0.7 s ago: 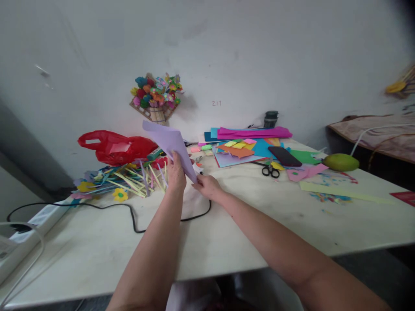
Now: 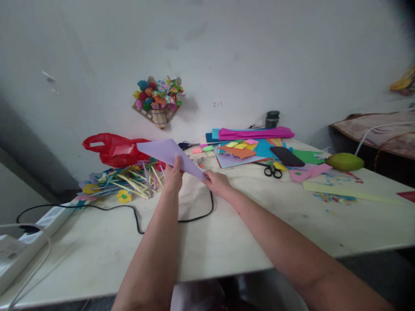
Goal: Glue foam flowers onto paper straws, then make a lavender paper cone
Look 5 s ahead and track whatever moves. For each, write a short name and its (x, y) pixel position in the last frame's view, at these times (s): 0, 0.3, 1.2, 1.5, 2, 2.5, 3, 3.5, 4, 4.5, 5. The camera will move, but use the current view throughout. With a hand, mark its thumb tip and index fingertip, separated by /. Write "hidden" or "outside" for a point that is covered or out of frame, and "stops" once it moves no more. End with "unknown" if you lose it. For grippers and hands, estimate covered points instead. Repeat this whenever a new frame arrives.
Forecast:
lavender paper cone: (172, 155) (173, 156) (172, 159) (172, 161) (166, 161) (155, 165) (154, 166) (154, 166) (164, 166) (172, 163) (177, 161)
white hot glue gun: (200, 163) (200, 163) (200, 163) (200, 163) (200, 163) (200, 163) (185, 167) (195, 167) (215, 159) (222, 157) (223, 157)
left hand: (178, 155)/(177, 153) (182, 158)/(180, 157) (182, 160)/(179, 159) (181, 162)/(177, 159) (171, 160)/(169, 159) (158, 160)/(158, 160) (157, 161)/(157, 162) (156, 162)/(157, 163) (168, 162)/(167, 163) (177, 161)/(176, 160) (181, 162)/(179, 160)
right hand: (203, 180)/(203, 176) (207, 179)/(206, 176) (206, 179)/(200, 166) (207, 177)/(201, 165) (213, 172)/(213, 161) (199, 175)/(200, 169) (201, 169)/(199, 165) (212, 169)/(213, 166) (220, 164)/(223, 164) (221, 160)/(225, 160) (216, 162)/(218, 163)

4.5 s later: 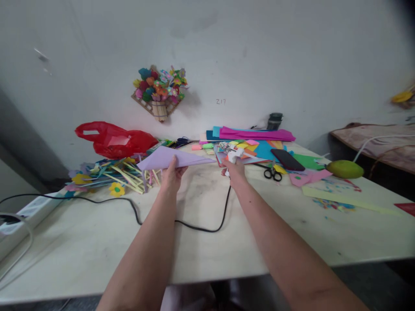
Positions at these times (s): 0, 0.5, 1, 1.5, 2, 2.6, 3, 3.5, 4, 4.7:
white hot glue gun: (230, 155) (227, 156) (227, 156) (228, 155) (217, 160) (216, 161) (215, 162) (215, 162) (215, 161) (218, 160)
right hand: (222, 159)/(226, 159) (216, 160)/(218, 162) (214, 164)/(217, 164) (218, 158)/(220, 160) (213, 166)/(213, 170) (211, 168)/(213, 172) (211, 169)/(213, 174) (209, 169)/(214, 174) (211, 169)/(218, 174) (213, 168)/(220, 173)

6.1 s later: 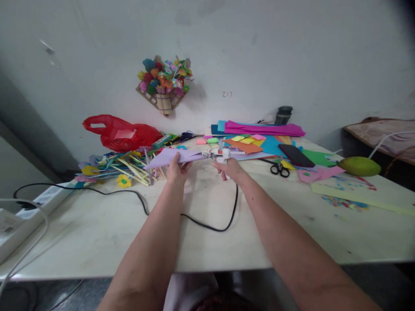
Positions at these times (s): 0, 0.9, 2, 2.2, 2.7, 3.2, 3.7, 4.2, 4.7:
lavender paper cone: (174, 156) (176, 157) (177, 156) (179, 155) (180, 151) (186, 150) stops
white hot glue gun: (219, 155) (214, 156) (219, 152) (231, 150) (238, 149) (233, 150) (230, 150) stops
left hand: (179, 153)/(177, 155) (183, 153)/(181, 154) (183, 153)/(182, 154) (184, 153)/(181, 153) (184, 150)/(182, 149) (189, 151)/(188, 147) (189, 151)/(185, 147) (188, 149)/(190, 148) (191, 150)/(191, 147)
right hand: (212, 164)/(217, 168) (208, 167)/(215, 171) (211, 162)/(217, 169) (219, 155)/(221, 162) (227, 148)/(230, 152) (223, 154)/(225, 156) (219, 159)/(221, 159) (217, 161)/(221, 159) (216, 163)/(220, 161)

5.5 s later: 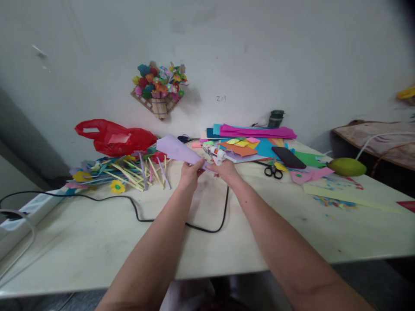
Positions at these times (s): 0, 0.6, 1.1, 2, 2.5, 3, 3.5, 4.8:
lavender paper cone: (182, 151) (181, 150) (181, 153) (185, 160) (186, 166) (185, 159) (185, 152) (189, 155)
white hot glue gun: (217, 155) (219, 153) (223, 154) (225, 155) (226, 156) (237, 150) (222, 155) (211, 161)
left hand: (204, 159)/(197, 158) (196, 156)/(193, 156) (176, 151)/(176, 151) unknown
right hand: (206, 167)/(210, 161) (208, 165)/(213, 161) (211, 166)/(216, 162) (214, 169)/(219, 164) (216, 167)/(222, 164) (227, 151)/(228, 154) (215, 160)/(215, 167) (205, 169)/(210, 175)

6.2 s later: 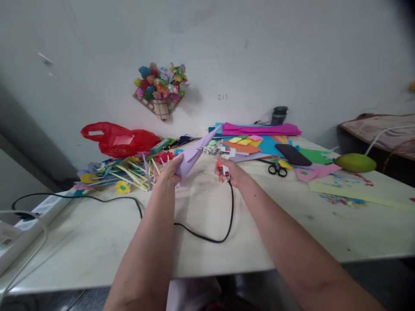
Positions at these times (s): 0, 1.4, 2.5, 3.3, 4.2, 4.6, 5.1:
lavender paper cone: (193, 154) (191, 152) (194, 152) (193, 151) (199, 155) (193, 152) (183, 150)
white hot glue gun: (222, 153) (213, 162) (232, 151) (222, 155) (249, 151) (245, 150) (234, 152)
right hand: (216, 157)/(217, 167) (210, 168)/(213, 176) (229, 153)/(226, 162) (218, 162)/(217, 171) (244, 146)/(240, 153) (233, 153)/(235, 155) (222, 156)/(224, 156)

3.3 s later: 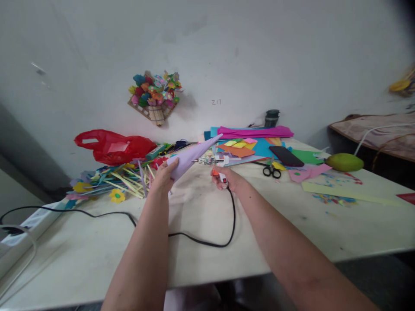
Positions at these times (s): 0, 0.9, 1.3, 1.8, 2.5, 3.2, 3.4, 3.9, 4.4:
lavender paper cone: (188, 156) (194, 160) (189, 157) (179, 156) (168, 156) (155, 157) (153, 157) (154, 158) (154, 161)
white hot glue gun: (217, 160) (243, 154) (240, 154) (229, 156) (221, 157) (221, 157) (216, 165) (212, 169) (212, 169)
right hand: (213, 166)/(212, 175) (238, 150)/(235, 157) (228, 157)/(230, 158) (217, 160)/(220, 160) (210, 165)/(212, 163) (217, 162)/(217, 170) (214, 172)/(217, 178) (212, 178)/(217, 186) (209, 179)/(216, 184)

